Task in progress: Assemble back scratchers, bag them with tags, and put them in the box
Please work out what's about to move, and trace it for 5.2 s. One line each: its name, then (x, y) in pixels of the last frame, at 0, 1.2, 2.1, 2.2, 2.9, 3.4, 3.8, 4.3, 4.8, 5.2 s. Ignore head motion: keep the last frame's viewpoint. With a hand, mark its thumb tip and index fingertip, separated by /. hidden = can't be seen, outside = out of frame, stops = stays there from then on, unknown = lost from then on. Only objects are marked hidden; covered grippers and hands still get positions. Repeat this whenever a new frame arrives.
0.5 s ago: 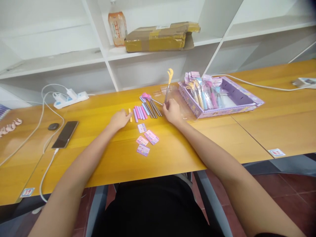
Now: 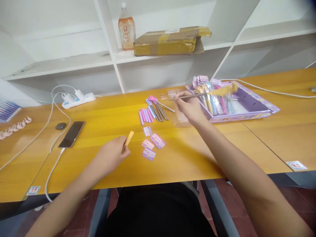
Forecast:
telescopic metal rod with yellow claw: (207, 93) (185, 159) (185, 162) (184, 161) (181, 162) (177, 165) (175, 166) (175, 166) stops
yellow handle grip: (129, 139) (147, 165) (147, 168) (147, 167) (148, 168) stops
left hand: (124, 143)/(123, 145) (142, 167)/(144, 169) (141, 170)/(144, 172) (142, 170)/(145, 171) (145, 171)/(144, 174) stops
right hand: (174, 97)/(177, 98) (177, 154)/(171, 160) (173, 158)/(161, 165) (171, 158)/(156, 163) (194, 146)/(171, 143) (183, 150)/(163, 149) (179, 152)/(159, 151) (178, 153)/(157, 153) (177, 154)/(155, 154) (175, 157)/(155, 155)

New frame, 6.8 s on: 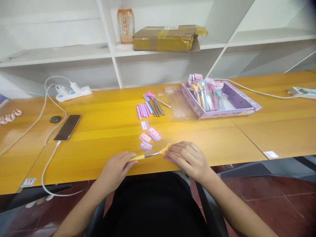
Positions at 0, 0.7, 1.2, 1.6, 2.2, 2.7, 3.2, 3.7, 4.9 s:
telescopic metal rod with yellow claw: (160, 153) (161, 152) (168, 138) (170, 140) (164, 148) (161, 153) (160, 154) (166, 137) (157, 142)
yellow handle grip: (137, 158) (140, 156) (95, 147) (94, 146) (136, 153) (140, 156) (138, 159) (91, 147) (140, 148)
left hand: (135, 161)/(137, 157) (137, 158)/(139, 153) (88, 148)/(91, 146) (87, 150)/(95, 144) (127, 154)/(133, 150) (139, 159)/(139, 156) (139, 160)/(139, 158) (88, 146)/(87, 145) (137, 149)/(139, 151)
right hand: (172, 156)/(163, 156) (171, 152)/(165, 149) (225, 130)/(226, 132) (226, 136)/(225, 134) (180, 147)/(174, 145) (167, 152)/(164, 152) (167, 154)/(162, 154) (221, 129)/(223, 131) (166, 140)/(162, 141)

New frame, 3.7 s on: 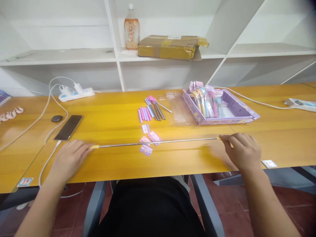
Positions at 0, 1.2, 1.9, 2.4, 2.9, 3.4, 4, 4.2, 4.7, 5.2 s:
telescopic metal rod with yellow claw: (167, 142) (158, 146) (158, 152) (161, 151) (168, 143) (169, 145) (159, 146) (159, 145) (154, 141) (156, 145)
yellow handle grip: (92, 147) (141, 151) (140, 155) (139, 154) (92, 149) (95, 148) (141, 148) (141, 148) (139, 149) (139, 150)
left hand: (90, 147)/(89, 146) (138, 153)/(139, 154) (140, 158)/(139, 157) (138, 156)/(138, 154) (87, 150)/(91, 149) (92, 151)/(95, 149) (139, 150)/(142, 147) (137, 151)/(139, 148) (139, 151)/(141, 149) (138, 152)/(141, 151)
right hand: (222, 136)/(223, 138) (168, 144)/(164, 146) (164, 150)/(162, 152) (166, 149)/(164, 151) (224, 138)/(224, 138) (224, 142)/(223, 142) (162, 144)/(159, 146) (164, 143)/(162, 145) (177, 123)/(176, 123) (189, 116)/(189, 117)

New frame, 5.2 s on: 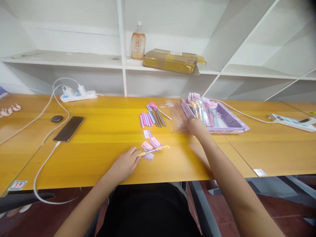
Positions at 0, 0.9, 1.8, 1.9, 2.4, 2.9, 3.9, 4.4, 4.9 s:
telescopic metal rod with yellow claw: (157, 149) (166, 150) (154, 149) (149, 156) (150, 157) (151, 158) (121, 146) (111, 136) (120, 132)
yellow handle grip: (140, 155) (144, 156) hidden hidden hidden hidden (150, 156) (134, 156) (135, 156)
clear plastic bag: (180, 117) (118, 149) (116, 153) (117, 153) (120, 152) (122, 149) (124, 144) (122, 142) (127, 140)
left hand: (140, 156)/(142, 156) (138, 158)/(144, 155) (118, 147)/(127, 145) (116, 146)/(124, 144) (123, 147)/(130, 147) (126, 148)/(131, 146) (127, 145)/(129, 146) (140, 157)/(141, 161) (141, 158)/(141, 159)
right hand: (188, 124)/(188, 125) (148, 172)/(145, 173) (165, 155)/(161, 162) (159, 160)/(160, 169) (157, 158)/(158, 169) (158, 158)/(162, 168) (158, 163)/(156, 160) (147, 163)/(147, 163) (147, 174)/(146, 173)

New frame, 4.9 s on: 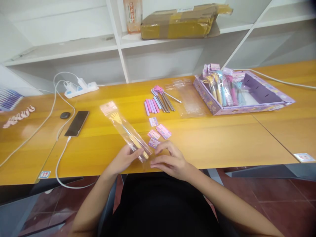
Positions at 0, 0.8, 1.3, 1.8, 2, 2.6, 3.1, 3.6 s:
telescopic metal rod with yellow claw: (120, 124) (125, 128) (153, 132) (142, 162) (144, 161) (146, 164) (145, 162) (147, 161)
yellow handle grip: (139, 147) (145, 151) (154, 163) (155, 191) (156, 190) (157, 192) (157, 191) (158, 186)
clear plastic bag: (126, 132) (127, 129) (153, 142) (151, 176) (153, 176) (153, 176) (153, 175) (154, 172)
purple and pink paper tag: (154, 144) (154, 144) (154, 144) (154, 144) (155, 143) (144, 149) (140, 135) (140, 137)
left hand: (145, 149)/(147, 149) (150, 158)/(151, 157) (149, 158)/(151, 145) (137, 139)/(133, 135) (138, 141)/(133, 138) (137, 139)/(134, 138) (139, 141)/(141, 136) (141, 143)/(142, 136)
right hand: (153, 165)/(151, 164) (149, 153)/(154, 155) (154, 172)/(159, 171) (156, 182)/(163, 181) (157, 146)/(160, 142) (153, 153)/(152, 157) (145, 134)/(148, 135) (144, 138)/(145, 134)

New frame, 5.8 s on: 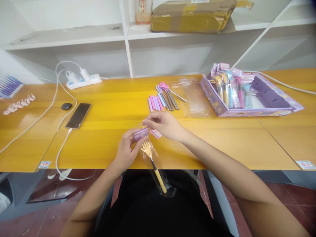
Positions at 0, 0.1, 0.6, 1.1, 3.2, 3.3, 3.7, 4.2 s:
telescopic metal rod with yellow claw: (150, 156) (152, 155) (153, 155) (153, 155) hidden (229, 82) stops
yellow handle grip: (160, 181) (161, 180) (162, 182) (163, 181) hidden hidden hidden (234, 100)
clear plastic bag: (156, 166) (157, 165) (158, 166) (158, 167) hidden (230, 86) stops
purple and pink paper tag: (141, 134) (144, 132) (144, 134) (144, 132) hidden (224, 65) stops
left hand: (143, 140)/(138, 129) (144, 141)/(141, 131) (143, 140)/(143, 128) (142, 139)/(140, 130) (140, 138)/(142, 134) (140, 139)/(142, 135) (141, 139)/(144, 136) (143, 140)/(145, 137)
right hand: (141, 121)/(146, 126) (142, 119)/(146, 125) (142, 119)/(147, 125) (142, 134)/(149, 135) unknown

